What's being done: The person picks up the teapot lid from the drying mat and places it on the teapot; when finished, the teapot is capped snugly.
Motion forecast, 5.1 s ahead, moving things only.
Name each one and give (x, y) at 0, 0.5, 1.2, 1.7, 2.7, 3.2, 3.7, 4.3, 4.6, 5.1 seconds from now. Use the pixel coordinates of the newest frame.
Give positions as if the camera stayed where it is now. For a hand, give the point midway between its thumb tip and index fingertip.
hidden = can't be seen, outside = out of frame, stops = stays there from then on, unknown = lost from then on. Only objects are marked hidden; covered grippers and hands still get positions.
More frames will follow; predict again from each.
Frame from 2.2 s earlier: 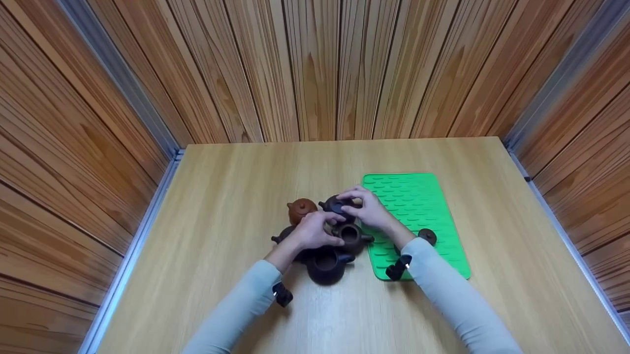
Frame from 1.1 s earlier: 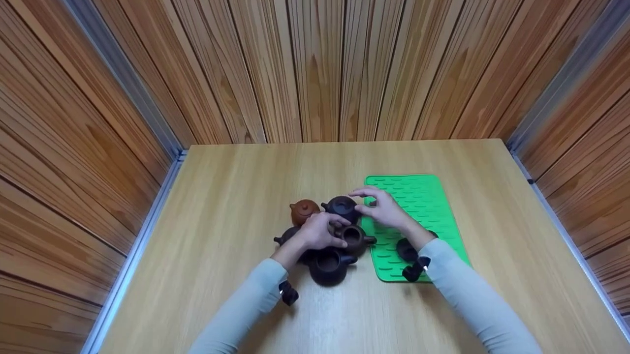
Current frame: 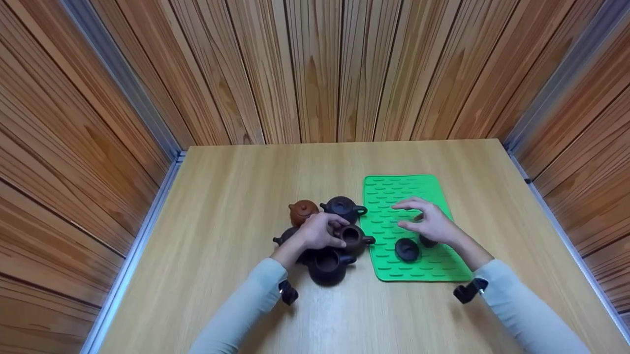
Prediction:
small brown teapot lid: (428, 240) (428, 240) (428, 240) (427, 238) (423, 235) (409, 229) (385, 229) (362, 224) (356, 224) (353, 229)
right hand: (399, 217) (418, 228) (429, 238) (429, 239) (424, 234) (410, 230) (386, 231) (363, 223) (356, 224) (356, 229)

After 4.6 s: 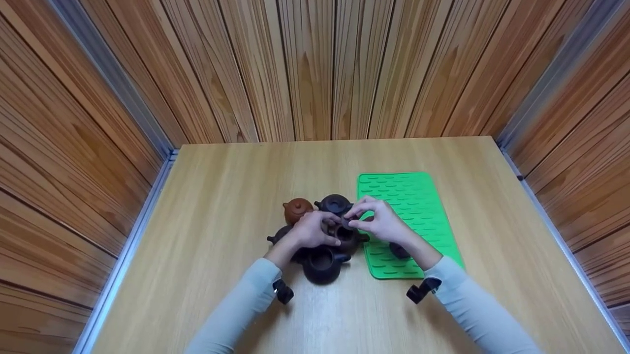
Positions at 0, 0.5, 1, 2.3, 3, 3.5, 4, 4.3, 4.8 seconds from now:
small brown teapot lid: (349, 222) (347, 227) (345, 232) stops
left hand: (346, 234) (346, 233) (346, 234) (344, 232) (328, 233) (309, 245) (304, 266) (308, 266) (316, 266)

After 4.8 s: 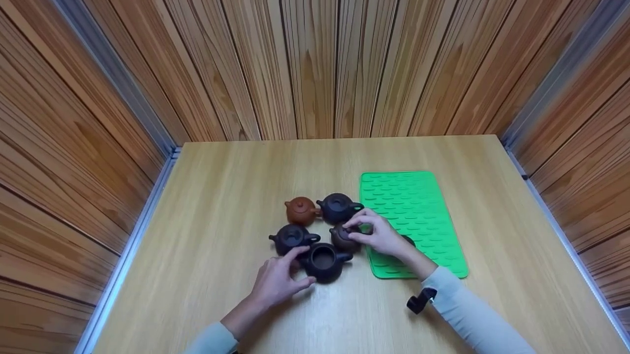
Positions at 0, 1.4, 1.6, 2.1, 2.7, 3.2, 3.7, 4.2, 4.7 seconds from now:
black teapot lid: (408, 242) (408, 242) (408, 242) (408, 242) (408, 242) (404, 247) (403, 247) (403, 247) (393, 247)
right hand: (350, 232) (354, 230) (364, 228) (386, 232) (402, 239) (406, 245) (406, 246) (405, 245) (396, 246)

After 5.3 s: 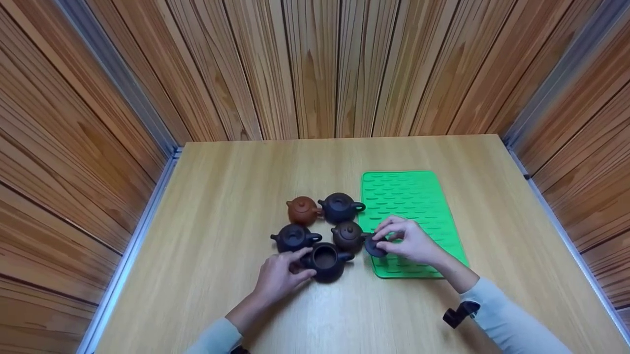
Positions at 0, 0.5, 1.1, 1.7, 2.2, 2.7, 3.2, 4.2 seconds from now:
black teapot lid: (376, 245) (354, 243) (332, 246) (326, 253) stops
left hand: (319, 261) (319, 259) (318, 259) (318, 259) (318, 259) (318, 259) (318, 259) (291, 232)
right hand: (379, 244) (356, 243) (333, 244) (327, 253) (327, 256) (327, 257) (328, 256) (358, 234)

